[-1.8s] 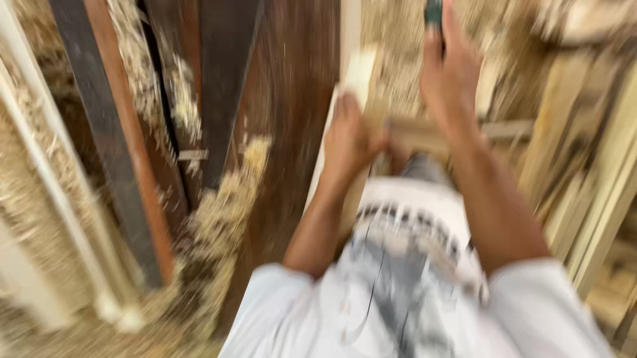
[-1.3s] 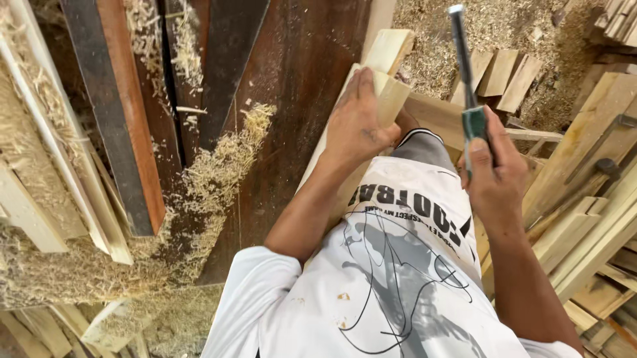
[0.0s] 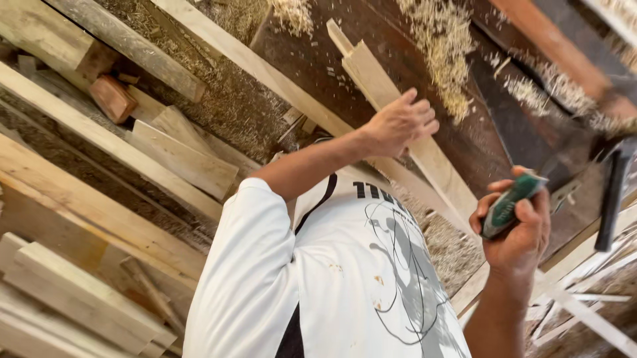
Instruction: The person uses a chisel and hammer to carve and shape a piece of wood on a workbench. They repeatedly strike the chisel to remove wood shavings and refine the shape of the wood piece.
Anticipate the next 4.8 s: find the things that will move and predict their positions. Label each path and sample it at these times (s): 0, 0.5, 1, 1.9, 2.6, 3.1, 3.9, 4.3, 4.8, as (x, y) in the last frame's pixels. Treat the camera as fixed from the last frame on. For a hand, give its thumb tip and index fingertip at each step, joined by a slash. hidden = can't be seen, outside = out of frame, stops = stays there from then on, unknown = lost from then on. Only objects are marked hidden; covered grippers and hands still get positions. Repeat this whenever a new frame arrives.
green-handled chisel: (510, 207) (431, 70) (427, 61) (419, 72) (409, 74) (387, 86) (380, 89) (380, 91) (381, 69)
pale wooden plank with tenon: (423, 151) (419, 158) (419, 166) (412, 160) (396, 148) (395, 143) stops
left hand: (404, 151)/(425, 123) (429, 164)/(426, 162) (438, 182)/(435, 172) (430, 181)/(426, 172) (423, 172)/(417, 160) (418, 168)/(410, 158) (413, 167)/(409, 154) (416, 168)/(409, 155) (415, 169)/(409, 161)
right hand: (522, 205)/(520, 175) (448, 83)/(449, 56) (457, 63)/(441, 50) (444, 86)/(423, 63) (448, 76)/(417, 65) (410, 99)/(394, 79) (402, 104)/(386, 83) (406, 104)/(389, 82) (399, 82)/(391, 59)

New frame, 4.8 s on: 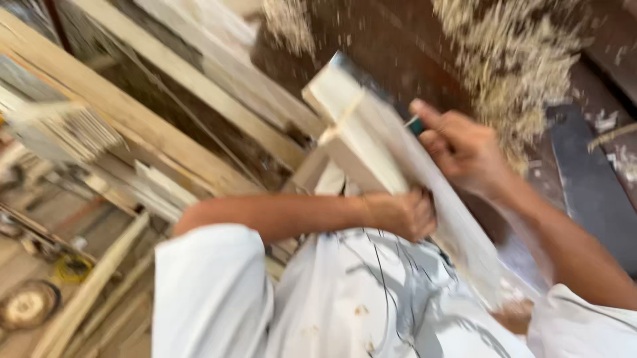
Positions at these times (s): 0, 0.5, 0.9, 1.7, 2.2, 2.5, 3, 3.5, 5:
green-handled chisel: (400, 113) (394, 193) (350, 201) (330, 198) (339, 197) (379, 191) (356, 192) (362, 189) (325, 149)
pale wooden plank with tenon: (413, 179) (413, 161) (460, 158) (484, 155) (475, 159) (457, 161) (454, 151) (450, 154) (433, 111)
left hand: (424, 225)/(421, 214) (451, 216)/(445, 213) (481, 237)/(479, 226) (500, 254)/(504, 246) (496, 257)/(501, 251) (495, 252)/(501, 247) (485, 242)/(489, 234) (476, 245)/(482, 238) (468, 236)/(480, 231)
right hand: (423, 132)/(416, 103) (405, 250)/(412, 206) (346, 249)/(358, 215) (324, 246)/(338, 210) (338, 247)/(338, 213) (380, 229)/(376, 198) (359, 249)/(364, 209) (360, 242)/(366, 208) (337, 187)/(326, 158)

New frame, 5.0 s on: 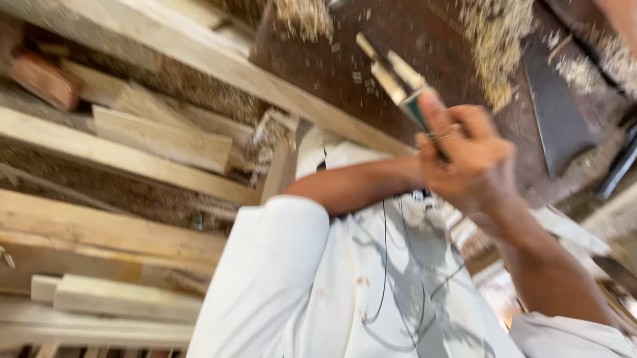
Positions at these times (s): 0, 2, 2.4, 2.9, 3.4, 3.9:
green-handled chisel: (408, 97) outside outside outside outside outside
pale wooden plank with tenon: (403, 85) (436, 126) (425, 125) (418, 134) (410, 129) (430, 127)
left hand: (476, 171)/(482, 163) (467, 155)/(467, 144) (464, 162)/(462, 148) (459, 163)/(471, 150) (456, 163)/(464, 152) (465, 158)/(460, 152)
right hand: (422, 136)/(425, 98) outside outside outside outside outside

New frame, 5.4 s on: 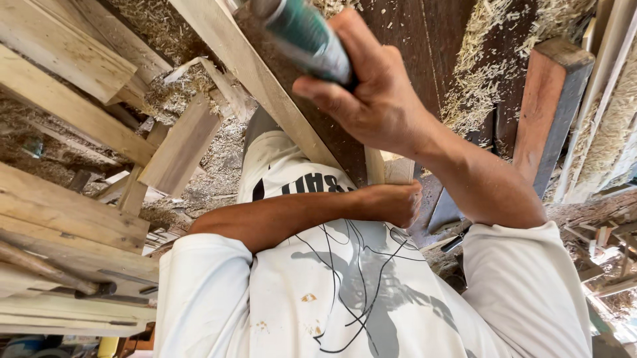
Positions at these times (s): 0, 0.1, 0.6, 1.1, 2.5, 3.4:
green-handled chisel: (318, 52) (317, 53) (465, 46) (526, 87) (520, 256) (394, 138)
pale wooden plank with tenon: (390, 171) (389, 169) (384, 159) (385, 159) (361, 182) (353, 188)
left hand: (403, 207)/(400, 199) (401, 206)/(398, 200) (399, 203)/(393, 200) (402, 203)/(396, 192) (394, 182)/(396, 174) outside
right hand: (304, 94)/(318, 55) (316, 87)/(328, 50) (408, 76)/(411, 61) (636, 85)/(517, 68) (542, 255)/(517, 248) (382, 148)/(396, 137)

